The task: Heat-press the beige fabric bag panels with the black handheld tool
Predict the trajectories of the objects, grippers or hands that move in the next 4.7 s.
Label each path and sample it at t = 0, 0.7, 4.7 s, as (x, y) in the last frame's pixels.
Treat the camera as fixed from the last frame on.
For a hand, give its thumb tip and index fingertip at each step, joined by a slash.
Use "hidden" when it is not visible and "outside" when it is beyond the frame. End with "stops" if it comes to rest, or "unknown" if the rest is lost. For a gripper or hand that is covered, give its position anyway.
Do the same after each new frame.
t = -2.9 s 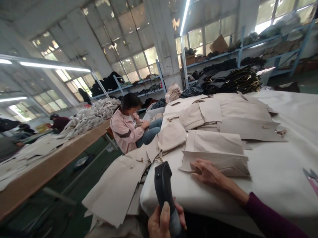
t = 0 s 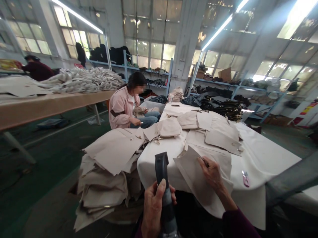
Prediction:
black handheld tool: (164, 188) (183, 195) (198, 203)
beige fabric bag panel: (205, 169) (206, 184) (179, 184)
left hand: (166, 181)/(172, 188) (184, 194)/(190, 206) (204, 207)/(207, 226)
right hand: (199, 159)/(205, 168) (196, 165)/(198, 174) (210, 181)/(204, 176)

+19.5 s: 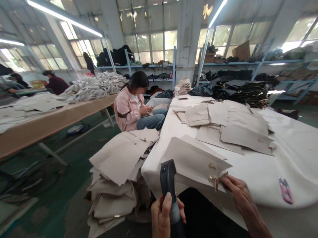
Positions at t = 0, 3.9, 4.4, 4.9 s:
beige fabric bag panel: (196, 162) (162, 133) stops
beige fabric bag panel: (205, 115) (200, 120) (206, 148) (206, 148)
right hand: (220, 177)/(217, 180) (205, 131)/(205, 128) (231, 166)/(221, 157) (229, 166)/(221, 157)

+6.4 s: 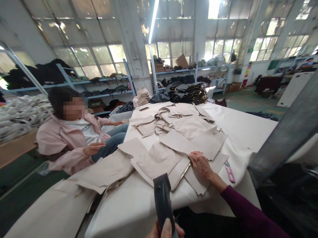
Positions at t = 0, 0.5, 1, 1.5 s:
black handheld tool: hidden (183, 208) (180, 196) (185, 183)
beige fabric bag panel: (166, 159) (163, 163) stops
right hand: (191, 156)/(189, 160) (194, 165)/(190, 169) (193, 165)/(186, 163) (193, 169)/(186, 168)

